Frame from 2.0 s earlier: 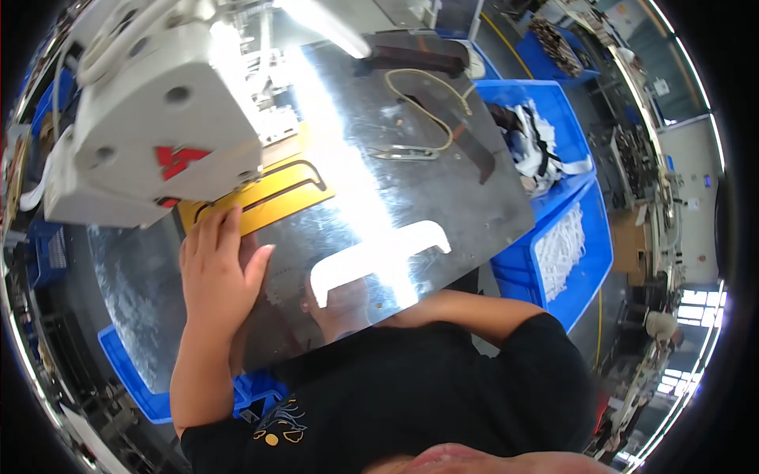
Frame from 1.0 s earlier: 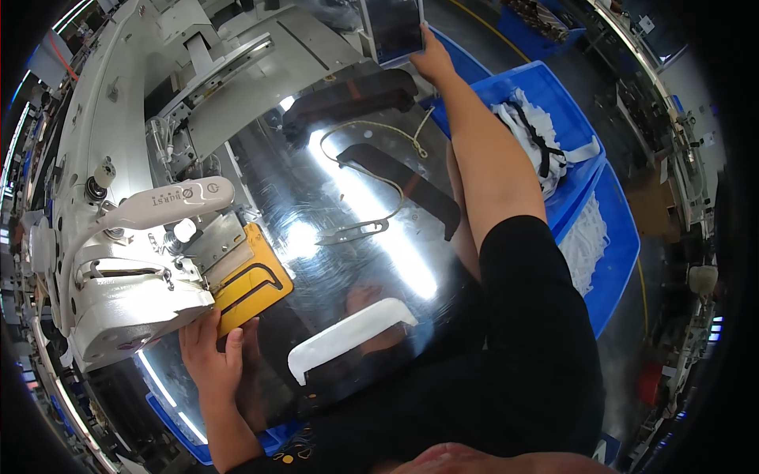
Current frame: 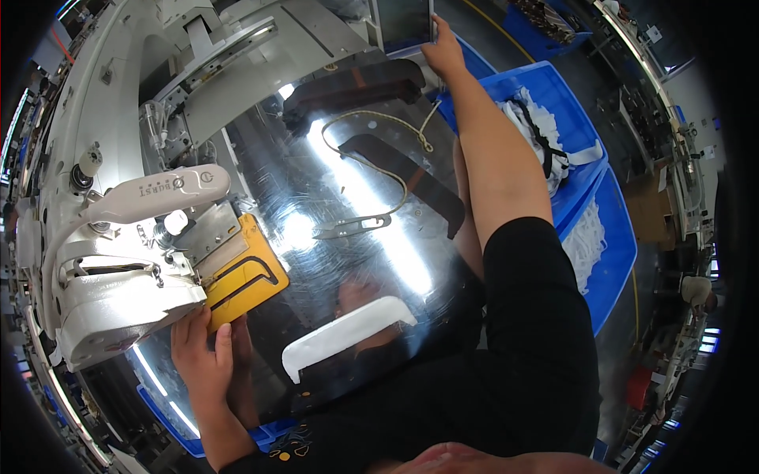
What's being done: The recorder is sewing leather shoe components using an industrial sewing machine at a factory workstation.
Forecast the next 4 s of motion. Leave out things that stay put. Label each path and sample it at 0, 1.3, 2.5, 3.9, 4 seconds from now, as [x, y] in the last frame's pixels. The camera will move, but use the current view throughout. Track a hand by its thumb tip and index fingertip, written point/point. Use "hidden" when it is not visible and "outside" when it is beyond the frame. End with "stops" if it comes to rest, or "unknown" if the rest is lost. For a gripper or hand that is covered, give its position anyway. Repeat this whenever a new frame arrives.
yellow slotted sewing template: [238, 278] [238, 278] [238, 278] [208, 304] [208, 302]
left hand: [222, 327]/[205, 311] [220, 328]/[206, 316] [219, 328]/[207, 315] [204, 319]/[186, 309] [201, 317]/[184, 305]
right hand: [425, 41]/[431, 18] [431, 50]/[427, 41] [424, 36]/[432, 7] [437, 30]/[438, 5] [438, 29]/[439, 5]

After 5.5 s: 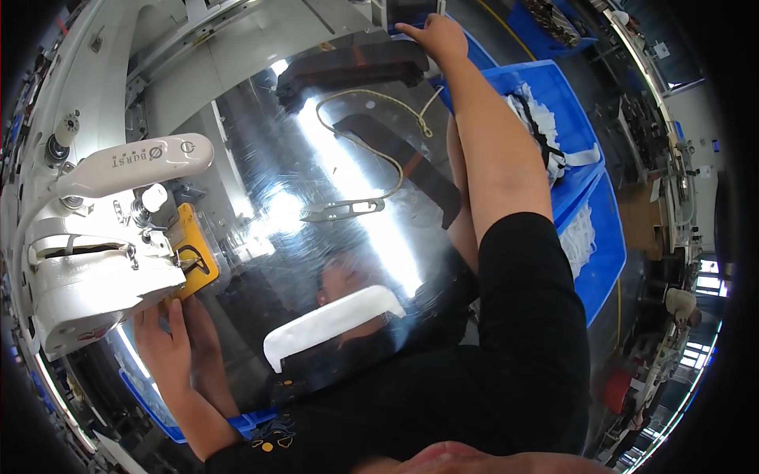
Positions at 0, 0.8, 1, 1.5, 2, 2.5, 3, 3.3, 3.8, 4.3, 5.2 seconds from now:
metal thread snips: [345, 210] [345, 210] [345, 210] hidden hidden hidden hidden hidden hidden hidden [224, 221]
yellow slotted sewing template: [190, 263] [189, 276] [186, 268] [208, 230] [192, 241] [195, 245] [195, 247] [195, 245] [193, 246] [192, 250] [191, 254]
left hand: [170, 304]/[156, 294] [178, 298]/[160, 281] [187, 291]/[166, 270] [200, 286]/[176, 260] [224, 289]/[188, 260] [236, 304]/[186, 269] [236, 305]/[188, 269] [232, 302]/[193, 271] [233, 302]/[193, 270] [233, 302]/[193, 272] [214, 309]/[183, 270]
right hand: [400, 27]/[428, 31] outside [366, 136]/[369, 118] [306, 146]/[294, 137] [246, 164]/[225, 141] [246, 168]/[226, 143] [234, 175]/[214, 151] [231, 178]/[212, 154] [219, 198]/[200, 174] [217, 222]/[199, 195] [234, 220]/[224, 205]

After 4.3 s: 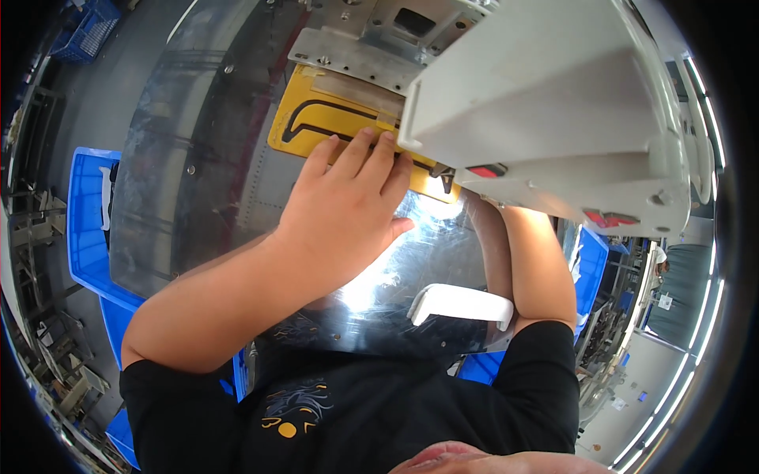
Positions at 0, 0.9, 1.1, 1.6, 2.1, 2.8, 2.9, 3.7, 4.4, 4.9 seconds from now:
metal thread snips: hidden [488, 172] hidden hidden hidden [461, 164] [460, 163] [461, 164] [511, 192] [511, 192]
yellow slotted sewing template: [362, 128] [399, 143] [379, 139] [387, 147] [394, 154] [391, 150] [390, 150] [392, 148] [380, 143] [372, 137]
left hand: [402, 222]/[401, 161] [369, 208]/[383, 145] [361, 212]/[357, 146] [345, 211]/[333, 148] [375, 212]/[374, 184] [365, 204]/[366, 161] [362, 200]/[368, 162] [369, 205]/[360, 152] [351, 188]/[371, 143] [352, 182]/[362, 134]
right hand: [444, 149]/[452, 114] [471, 169]/[472, 149] [455, 171]/[463, 161] [469, 175]/[470, 170] [461, 193]/[460, 162] [448, 180]/[447, 164] [442, 172]/[446, 160] [447, 171]/[448, 156] [538, 150]/[541, 149] [561, 181]/[563, 175]

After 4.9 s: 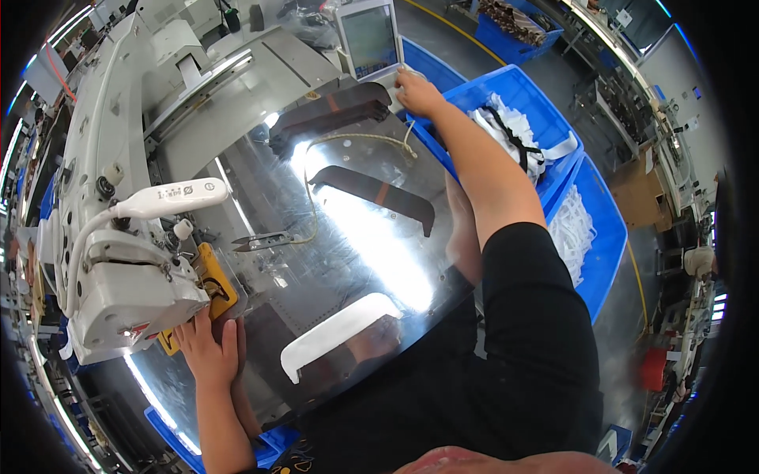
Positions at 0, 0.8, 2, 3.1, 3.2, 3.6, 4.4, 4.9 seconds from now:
left hand: [226, 324]/[203, 299] [234, 322]/[209, 301] [235, 321]/[212, 298] [234, 325]/[206, 301] [232, 330]/[204, 307] [235, 327]/[207, 302] [207, 335]/[195, 303] [221, 297]/[217, 291]
right hand: [399, 93]/[397, 86] [393, 73]/[395, 70] [255, 237]/[225, 159] [255, 234]/[223, 176] [259, 242]/[191, 151] [269, 225]/[222, 122] [273, 238]/[264, 222] [271, 239]/[268, 227]

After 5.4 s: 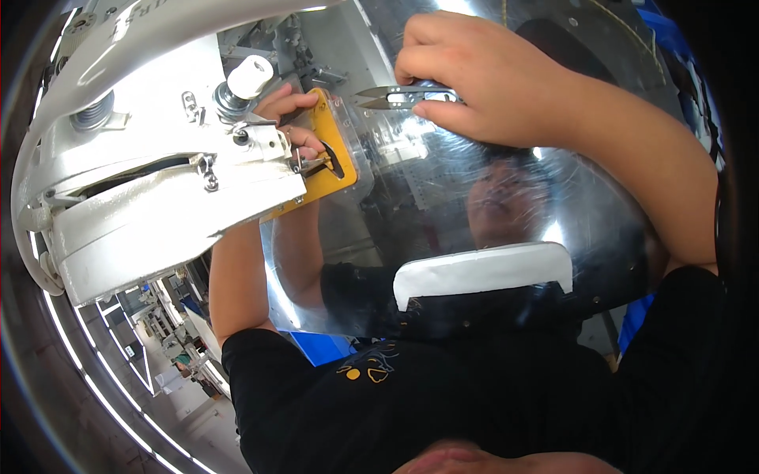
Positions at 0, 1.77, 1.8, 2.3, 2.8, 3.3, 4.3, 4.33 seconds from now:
metal thread snips: [410, 97] [406, 95] [405, 94] [426, 71] [411, 103] stops
left hand: [312, 148]/[314, 133] [287, 188]/[289, 174] [287, 189]/[290, 175] [303, 234]/[307, 228] [368, 274]/[364, 268] [318, 244]/[308, 233] [282, 201]/[280, 196] [282, 201]/[280, 196]
right hand: [427, 102]/[424, 82] [434, 87]/[432, 72] [435, 86]/[434, 72] [457, 59]/[455, 44] [505, 53]/[506, 33] unknown

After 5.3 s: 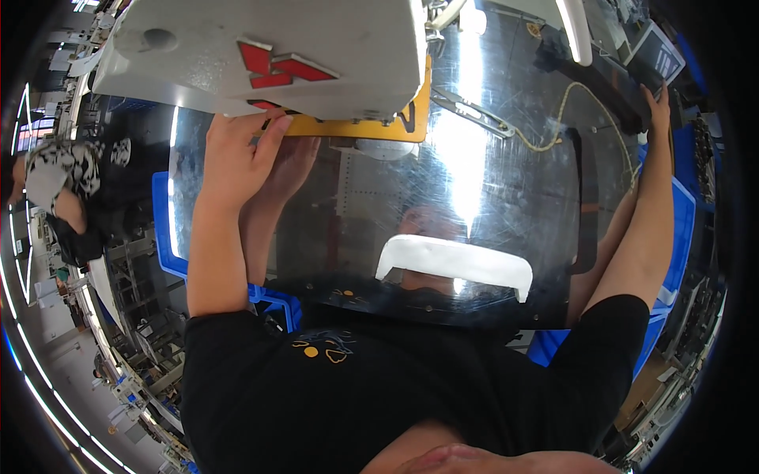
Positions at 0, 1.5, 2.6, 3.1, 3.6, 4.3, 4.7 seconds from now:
metal thread snips: [473, 113] [473, 113] [530, 143] [685, 351] hidden hidden hidden
yellow slotted sewing template: [353, 123] [416, 110] hidden [416, 100] [417, 100] [374, 83] [357, 79]
left hand: [284, 121]/[280, 112] [308, 143]/[307, 116] unknown
right hand: [642, 83]/[660, 80] [653, 72]/[653, 71] [539, 176]/[552, 160] [680, 333]/[681, 321] [659, 246]/[656, 245] [598, 239]/[600, 234] [571, 237]/[576, 224]

